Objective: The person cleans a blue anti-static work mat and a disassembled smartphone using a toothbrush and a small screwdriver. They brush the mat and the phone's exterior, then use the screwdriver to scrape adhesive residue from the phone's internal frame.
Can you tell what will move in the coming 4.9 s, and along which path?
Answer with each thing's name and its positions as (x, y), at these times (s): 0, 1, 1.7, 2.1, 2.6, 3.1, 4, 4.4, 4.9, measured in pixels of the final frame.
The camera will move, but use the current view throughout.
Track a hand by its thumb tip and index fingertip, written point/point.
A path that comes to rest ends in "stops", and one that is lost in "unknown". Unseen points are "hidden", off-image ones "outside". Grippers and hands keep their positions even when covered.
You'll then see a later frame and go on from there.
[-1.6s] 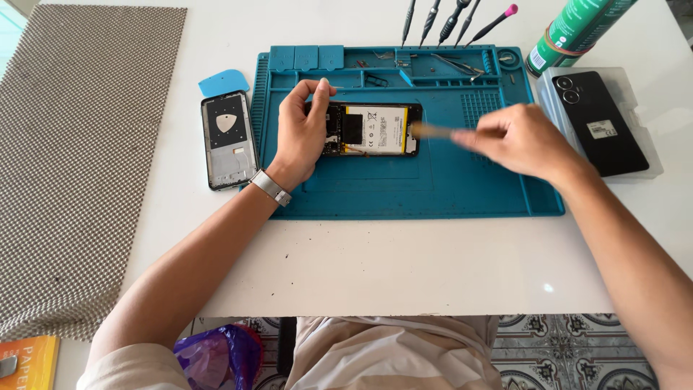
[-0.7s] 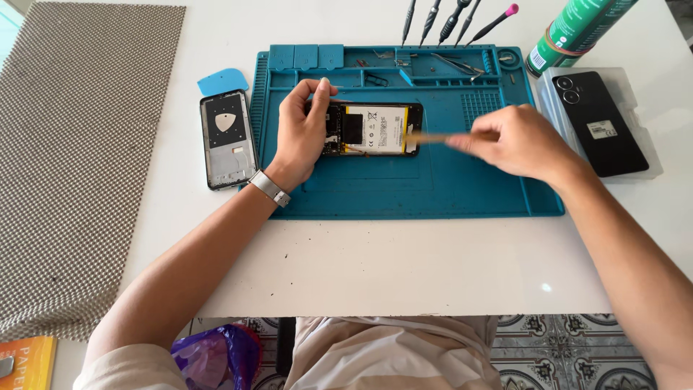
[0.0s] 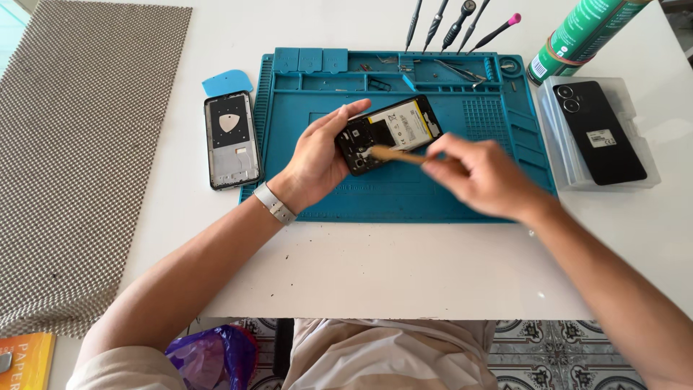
opened smartphone with exposed battery: (389, 134) (378, 144) (378, 156) stops
bamboo toothbrush: (430, 163) (477, 133) stops
thick black precision screwdriver: (456, 26) (456, 26) (456, 26) (456, 26) (456, 26) (456, 26) (456, 26) (456, 26) (455, 10)
left hand: (341, 108)/(371, 104) (356, 185)/(361, 101) (350, 189)/(371, 126) (357, 184)/(373, 131) (358, 184)/(372, 136) stops
right hand: (428, 170)/(433, 166) (469, 129)/(483, 111) (460, 10)/outside outside/(487, 2) (495, 10)/(499, 3) outside (507, 13)/(514, 7) (436, 24)/(441, 35) (441, 15)/(448, 23)

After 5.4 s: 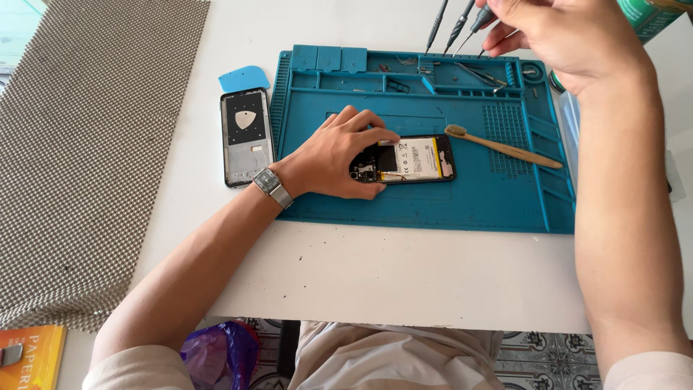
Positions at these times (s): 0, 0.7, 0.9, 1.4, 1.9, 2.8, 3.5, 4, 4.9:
thick black precision screwdriver: (483, 18) (473, 97) (476, 95) (474, 101) (478, 100) (474, 105) (470, 108) (471, 107) (475, 105)
right hand: (500, 6)/(491, 7) (465, 110)/(494, 72) (465, 110)/(492, 71) (465, 115)/(491, 78) (456, 108)/(492, 85) (465, 109)/(495, 85) (466, 114)/(488, 87) (458, 110)/(486, 82) (462, 106)/(490, 83)

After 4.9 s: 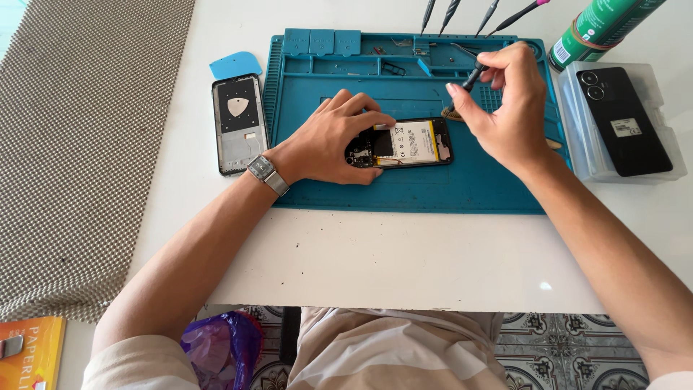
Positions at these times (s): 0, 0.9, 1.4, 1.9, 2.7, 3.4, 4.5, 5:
thick black precision screwdriver: (468, 85) (464, 82) (462, 90) (466, 83) (477, 86) (459, 100) (464, 85) (457, 87)
left hand: (374, 174)/(388, 125) (375, 176)/(389, 125) (370, 170)/(391, 122) (372, 170)/(392, 123) (390, 165)/(391, 135) (401, 148)/(399, 139) (373, 113)/(368, 111) (385, 131)/(379, 121)
right hand: (455, 86)/(483, 62) (453, 93)/(477, 66) (462, 95)/(480, 63) (461, 96)/(481, 59) (464, 90)/(507, 66) (450, 104)/(493, 76) (440, 94)/(475, 64) (449, 100)/(477, 68)

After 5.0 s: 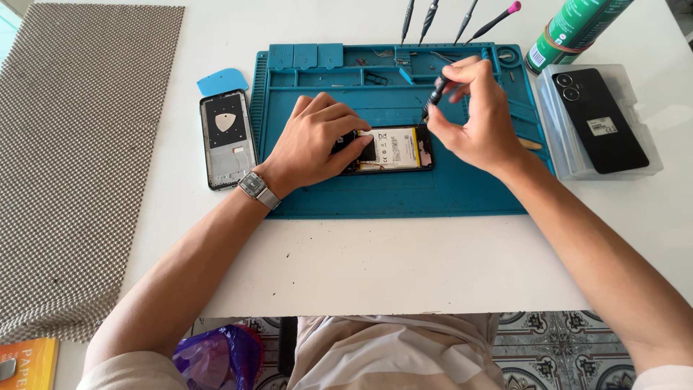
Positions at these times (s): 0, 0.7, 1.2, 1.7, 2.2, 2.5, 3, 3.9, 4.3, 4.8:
left hand: (370, 140)/(364, 131) (359, 128)/(354, 125) (349, 110)/(342, 119) (342, 104)/(344, 121) (342, 105)/(344, 123) (342, 107)/(344, 125) (343, 106)/(343, 127) (367, 137)/(355, 123) (375, 172)/(367, 123) (376, 161)/(365, 132)

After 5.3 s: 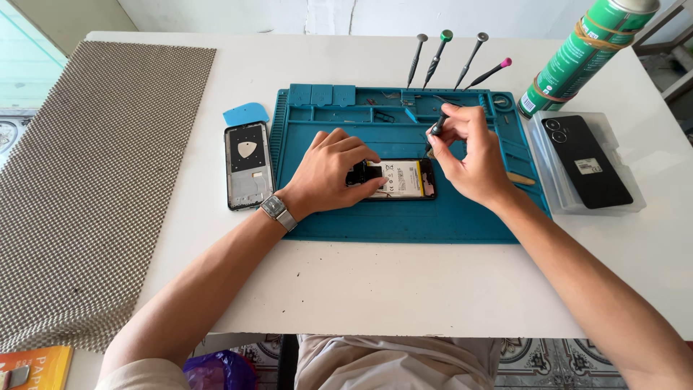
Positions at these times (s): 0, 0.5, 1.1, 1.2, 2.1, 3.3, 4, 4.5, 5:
opened smartphone with exposed battery: (386, 180) (386, 181) (385, 180) (386, 181) (387, 185) (390, 197) stops
thick black precision screwdriver: (436, 129) (442, 158) (426, 167) (427, 167) (443, 152) (442, 139) (440, 141) (442, 142) (441, 146)
left hand: (383, 183)/(373, 165) (382, 178)/(373, 165) (380, 175)/(371, 165) (381, 175)/(370, 167) (381, 179)/(371, 173) (352, 154)/(344, 148) stops
right hand: (432, 138)/(447, 112) (426, 161)/(425, 153) (432, 171)/(432, 160) (431, 173)/(431, 160) (430, 165)/(428, 152) (438, 148)/(448, 111) (431, 154)/(443, 118) (433, 152)/(445, 125) (438, 150)/(447, 122)

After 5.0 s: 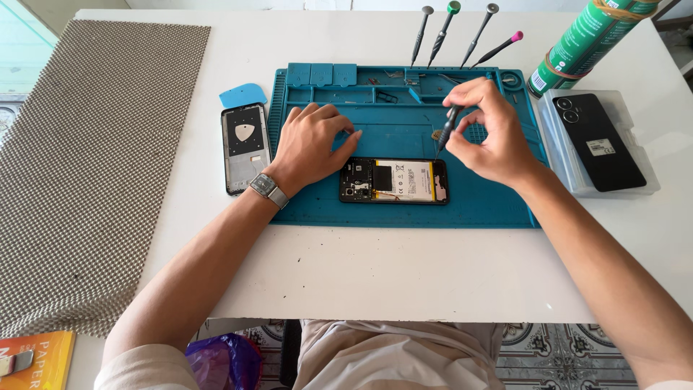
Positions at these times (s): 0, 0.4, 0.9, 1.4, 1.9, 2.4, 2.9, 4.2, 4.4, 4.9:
thick black precision screwdriver: (447, 129) (459, 116) (452, 150) (441, 151) (439, 156) (445, 154) (437, 159) (444, 154) (447, 138) (429, 159)
left hand: (357, 136)/(345, 136) (358, 137)/(346, 136) (357, 137)/(345, 136) (351, 130)/(344, 133) (373, 153)/(357, 137) (384, 217)/(380, 160) (385, 214)/(381, 161) (383, 215)/(380, 162) (385, 214)/(381, 161) (404, 170)/(402, 166)
right hand: (444, 133)/(454, 103) (453, 118)/(474, 92) (443, 169)/(442, 159) (436, 165)/(444, 159) (436, 165)/(439, 159) (439, 169)/(450, 166) (440, 169)/(447, 163) (439, 168)/(449, 165) (437, 151)/(441, 147) (412, 169)/(413, 163)

